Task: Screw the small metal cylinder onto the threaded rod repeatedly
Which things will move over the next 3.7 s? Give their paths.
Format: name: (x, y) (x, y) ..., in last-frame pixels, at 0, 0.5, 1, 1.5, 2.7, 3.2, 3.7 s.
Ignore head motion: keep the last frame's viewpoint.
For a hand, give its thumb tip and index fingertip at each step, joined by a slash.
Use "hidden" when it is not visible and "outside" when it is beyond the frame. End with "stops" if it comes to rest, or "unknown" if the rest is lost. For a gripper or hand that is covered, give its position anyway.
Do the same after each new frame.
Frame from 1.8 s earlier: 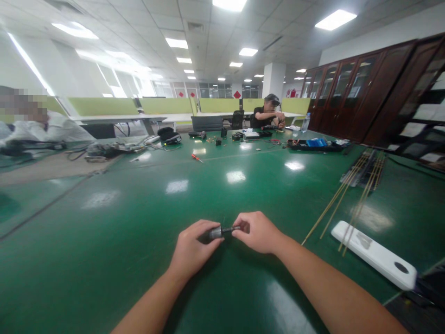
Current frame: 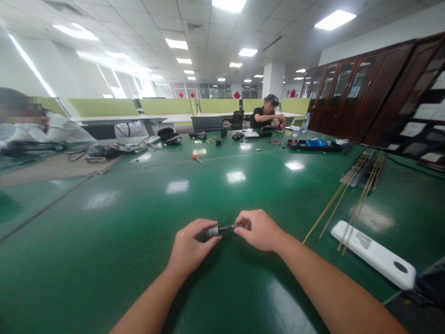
small dark coiled metal sleeve: (238, 225) (238, 225) (238, 224) (238, 223) (234, 230) (230, 238) (226, 264)
right hand: (236, 231)/(236, 229) (236, 231)/(236, 229) (237, 230)/(236, 229) (237, 230)/(236, 228) (233, 237)/(233, 232) (230, 244)/(230, 238) (233, 276)/(221, 265)

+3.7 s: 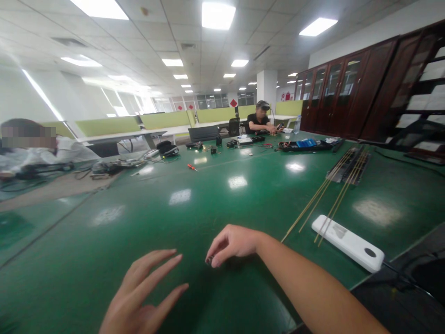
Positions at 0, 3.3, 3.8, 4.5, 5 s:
metal cylinder with rod: hidden hidden hidden (201, 227) (201, 242)
right hand: (213, 270)/(205, 262) (211, 277)/(203, 264) (212, 277)/(203, 265) (230, 232)/(218, 224) (217, 246)/(210, 231)

